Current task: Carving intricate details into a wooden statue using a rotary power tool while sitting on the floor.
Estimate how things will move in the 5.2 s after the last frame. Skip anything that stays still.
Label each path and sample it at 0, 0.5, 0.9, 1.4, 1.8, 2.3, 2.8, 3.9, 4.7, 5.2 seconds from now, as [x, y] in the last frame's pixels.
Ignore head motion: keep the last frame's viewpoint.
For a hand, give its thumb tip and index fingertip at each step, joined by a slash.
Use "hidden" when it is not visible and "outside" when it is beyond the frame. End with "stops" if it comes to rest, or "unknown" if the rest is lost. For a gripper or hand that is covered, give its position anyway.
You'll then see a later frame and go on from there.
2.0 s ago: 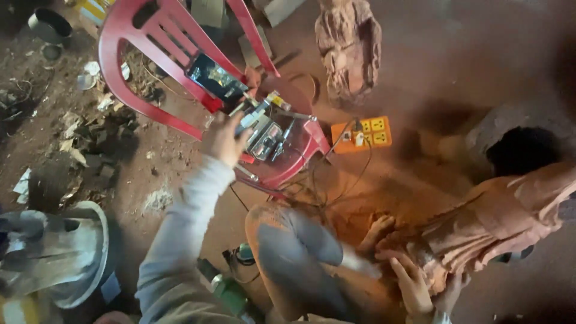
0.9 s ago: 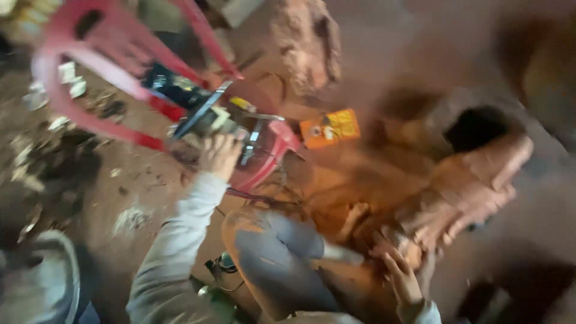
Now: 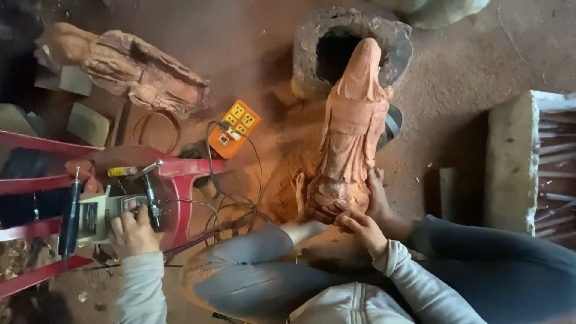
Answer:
black rotary tool handpiece: [69, 219] [69, 219] [69, 219] [69, 219] [69, 219] [69, 219] [111, 205] [362, 215] [341, 212] [349, 201]
left hand: [144, 219]/[145, 209] [143, 216]/[134, 205] [138, 224]/[138, 218] [232, 191]/[227, 175] [297, 182]/[299, 164] [290, 185]/[289, 179] [113, 219]/[112, 220] unknown
right hand: [346, 218]/[338, 220] [351, 212]/[344, 214] [358, 207]/[351, 206] [369, 179]/[363, 180] [387, 174]/[386, 173] [427, 170]/[432, 165] [417, 176]/[418, 167] [361, 210]/[365, 213] [359, 200]/[358, 197] [346, 203]/[352, 205]

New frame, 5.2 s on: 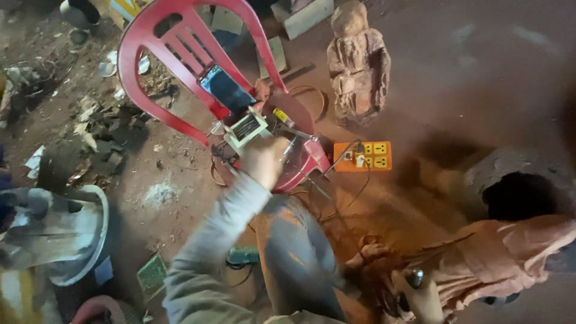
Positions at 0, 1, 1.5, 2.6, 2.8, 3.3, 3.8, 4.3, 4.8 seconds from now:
black rotary tool handpiece: [415, 279] [414, 278] [414, 277] [417, 273] [419, 271] [417, 268] [405, 267] [414, 271] [428, 278]
small metal carving bit: hidden hidden hidden hidden hidden hidden hidden [346, 218] [416, 261]
left hand: [286, 148]/[286, 149] [252, 150]/[256, 143] [279, 169]/[276, 171] [276, 170]/[273, 168] [277, 170]/[276, 166] [278, 171]/[276, 169] [256, 168]/[257, 159] [340, 225]/[345, 212] [415, 259]/[417, 252]
right hand: [398, 277]/[399, 283] [399, 277]/[396, 280] [399, 275]/[396, 273] [397, 273]/[396, 273] [398, 271]/[395, 272] [394, 267]/[393, 276] [364, 264]/[363, 274] [369, 264]/[372, 277] [380, 270]/[382, 278]

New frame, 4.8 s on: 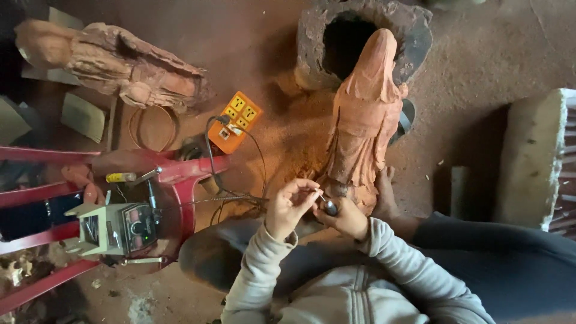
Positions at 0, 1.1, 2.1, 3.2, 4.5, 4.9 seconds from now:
small metal carving bit: [321, 195] [322, 198] [318, 197] [331, 177] [353, 177] [356, 180]
left hand: [318, 195]/[317, 186] [319, 197]/[322, 191] [316, 192]/[314, 187] [327, 190]/[323, 176] [338, 230]/[334, 224] [338, 227]/[328, 217]
right hand: [319, 217]/[325, 220] [319, 216]/[328, 224] [316, 226]/[322, 230] [317, 210]/[324, 215] [358, 173]/[349, 176] [360, 178]/[356, 181]

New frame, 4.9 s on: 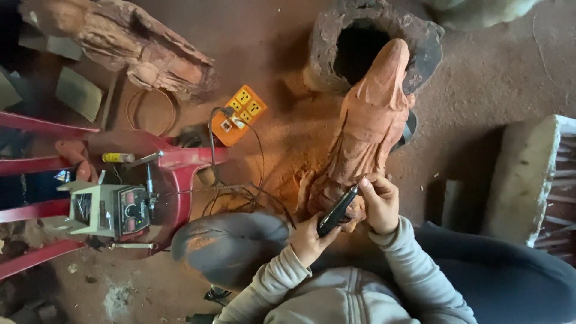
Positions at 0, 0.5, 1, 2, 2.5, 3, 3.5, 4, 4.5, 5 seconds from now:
black rotary tool handpiece: [336, 212] [344, 220] [322, 214] [331, 221] [330, 217] [330, 221] [330, 220] [331, 218] [334, 222] [333, 223]
small metal carving bit: [358, 184] [359, 186] [358, 193] [357, 208] [358, 207] [359, 210] [353, 203] [349, 197] [356, 203] [357, 204]
left hand: [338, 229]/[327, 219] [347, 249]/[348, 247] [338, 234]/[333, 231] [326, 227]/[325, 218] [309, 223]/[313, 211] [315, 229]/[318, 218] [336, 230]/[328, 223] stops
right hand: [363, 182]/[359, 185] [363, 180]/[355, 183] [360, 182]/[357, 180] [355, 206]/[353, 203] [360, 208]/[360, 204] [360, 209]/[357, 206] [345, 210]/[347, 212] [360, 194]/[359, 191] [371, 195]/[369, 194] [369, 196]/[367, 194]

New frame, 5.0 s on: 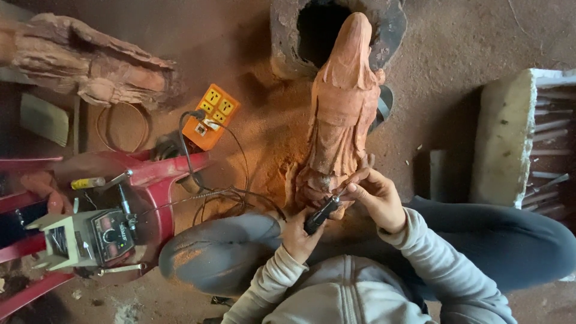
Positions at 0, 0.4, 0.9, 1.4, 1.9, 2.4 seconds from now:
black rotary tool handpiece: [321, 215] [323, 214] [324, 213] [333, 213] [346, 220] [374, 194]
left hand: [327, 221]/[316, 214] [324, 222]/[316, 216] [326, 224]/[316, 216] [343, 227]/[331, 220] [350, 251]/[344, 250] [194, 220]/[188, 212]
right hand: [350, 185]/[348, 184] [348, 191]/[347, 187] [344, 191]/[342, 188] [318, 219]/[317, 207] [336, 231]/[323, 239] [366, 192]/[364, 201]

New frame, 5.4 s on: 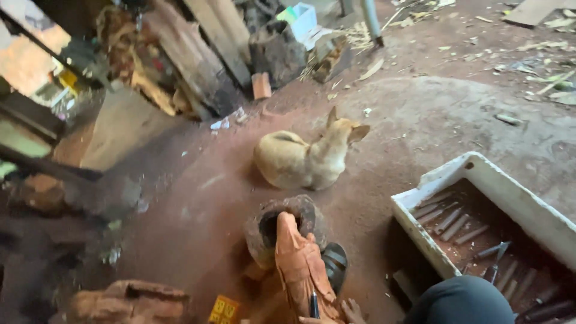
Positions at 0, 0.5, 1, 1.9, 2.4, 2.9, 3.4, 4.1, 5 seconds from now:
black rotary tool handpiece: [314, 308] [324, 287] [325, 258] [325, 249] [327, 249] [328, 253] [321, 286] [325, 295] [317, 255]
small metal carving bit: hidden hidden [325, 232] [328, 225] [331, 225] [332, 230] [324, 261] [327, 271] [318, 232]
right hand: [313, 292]/[312, 301] [319, 284]/[333, 281] [326, 242]/[322, 247] [326, 235]/[328, 251] [329, 236]/[333, 253] [330, 240]/[335, 258] [321, 273]/[323, 290] [321, 288]/[333, 303] [313, 245]/[317, 254]

